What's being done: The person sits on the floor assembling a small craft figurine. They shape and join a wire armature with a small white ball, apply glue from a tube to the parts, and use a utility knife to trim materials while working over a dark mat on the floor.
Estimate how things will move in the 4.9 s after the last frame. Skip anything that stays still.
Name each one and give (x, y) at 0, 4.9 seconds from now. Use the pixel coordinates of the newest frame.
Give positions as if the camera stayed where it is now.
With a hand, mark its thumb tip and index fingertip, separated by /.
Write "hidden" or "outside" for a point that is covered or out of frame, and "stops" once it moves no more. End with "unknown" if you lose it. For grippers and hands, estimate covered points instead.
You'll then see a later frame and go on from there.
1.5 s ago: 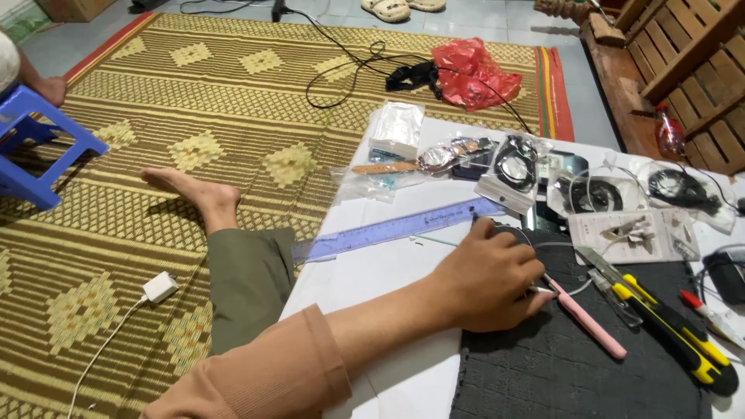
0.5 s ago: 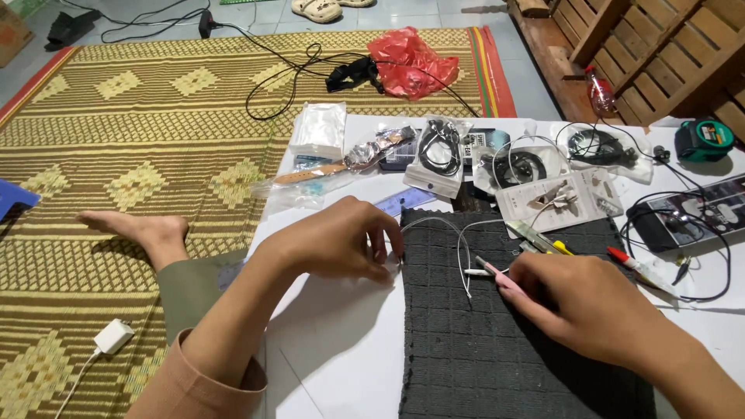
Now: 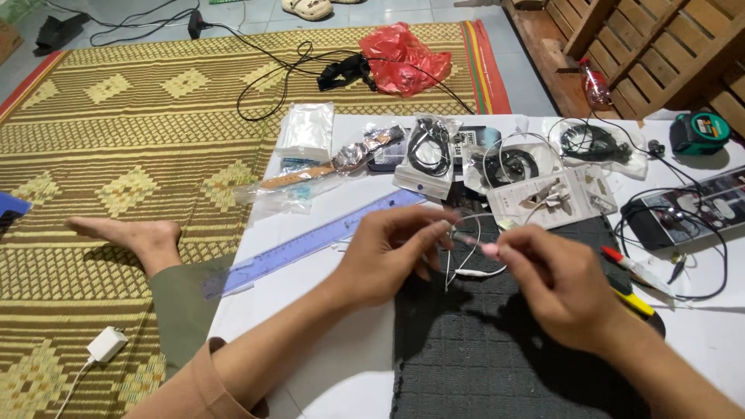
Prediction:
pink pen-shaped tool: (491, 250) (497, 264)
left hand: (445, 234)/(461, 223) (447, 246)/(451, 239)

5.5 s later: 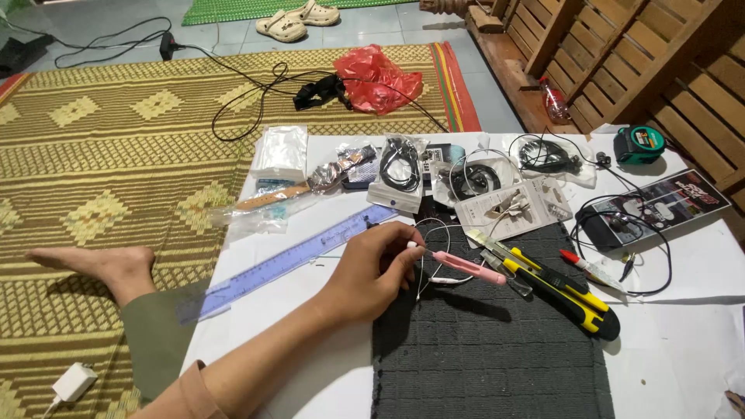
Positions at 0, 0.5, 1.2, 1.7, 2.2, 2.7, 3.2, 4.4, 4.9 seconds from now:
pink pen-shaped tool: (467, 267) (467, 265) (454, 275) (438, 270) stops
small clear spray bottle: (508, 274) (508, 274) (472, 259) (448, 248) (451, 251) (446, 261) stops

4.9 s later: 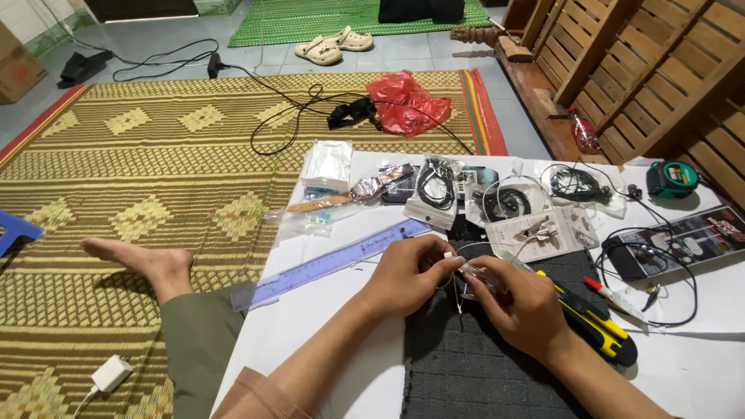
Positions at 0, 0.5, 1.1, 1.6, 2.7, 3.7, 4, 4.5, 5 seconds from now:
left hand: (455, 263)/(452, 267) (453, 263)/(450, 265) (450, 260)/(447, 259) (447, 257)/(439, 255) (451, 265)/(452, 250) stops
right hand: (473, 281)/(476, 265) (473, 281)/(474, 264) (473, 280)/(475, 270) (486, 276)/(493, 272) (462, 289)/(505, 311) stops

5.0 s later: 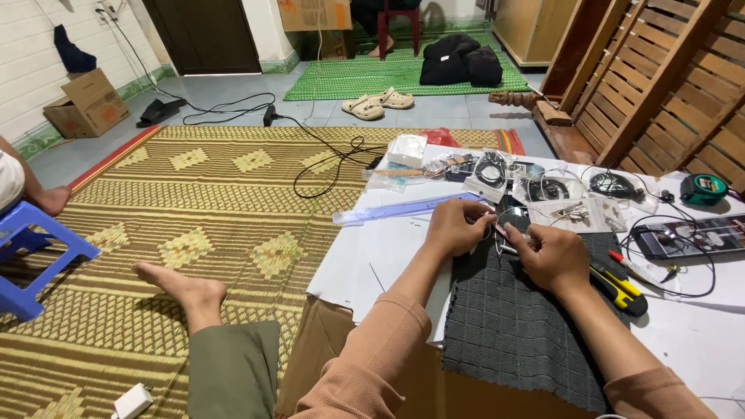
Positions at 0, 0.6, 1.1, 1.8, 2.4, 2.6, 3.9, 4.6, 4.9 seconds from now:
left hand: (491, 221)/(492, 212) (490, 223)/(491, 216) (489, 221)/(490, 215) (493, 221)/(489, 218) (489, 219)/(483, 220) (492, 221)/(490, 220) (503, 230)/(505, 225) (506, 228)/(505, 225) (506, 225)/(505, 221)
right hand: (507, 230)/(537, 255) (505, 233)/(537, 258) (502, 235)/(537, 257) (514, 221)/(528, 247) (514, 224)/(523, 243) (515, 224)/(528, 246) (527, 224)/(531, 225) (528, 234)/(534, 231) (533, 229)/(539, 222)

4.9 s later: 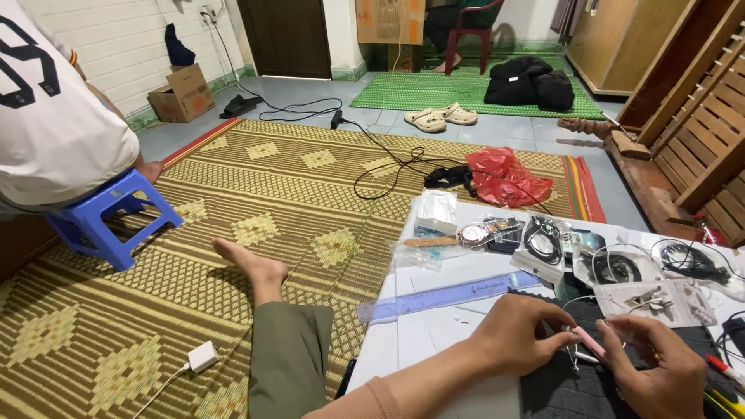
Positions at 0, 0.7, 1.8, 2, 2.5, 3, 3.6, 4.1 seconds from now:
left hand: (571, 339)/(569, 329) (575, 336)/(573, 328) (575, 350)/(579, 335) stops
right hand: (604, 335)/(614, 327) (609, 336)/(614, 325) (615, 352)/(613, 314) (619, 348)/(613, 309) (639, 346)/(627, 313) (651, 339)/(633, 316) stops

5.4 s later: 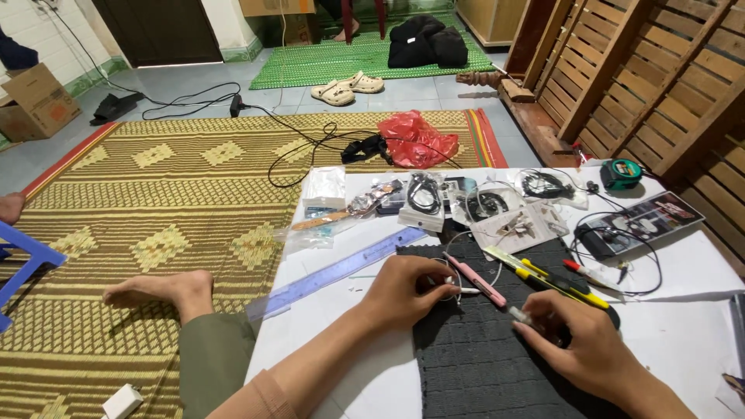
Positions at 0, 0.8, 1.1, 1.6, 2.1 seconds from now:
small clear spray bottle: (530, 322) (546, 333) stops
right hand: (522, 332)/(524, 313) (638, 309)/(669, 284) (599, 298)/(626, 272) (585, 303)/(607, 274) (585, 308)/(606, 279)

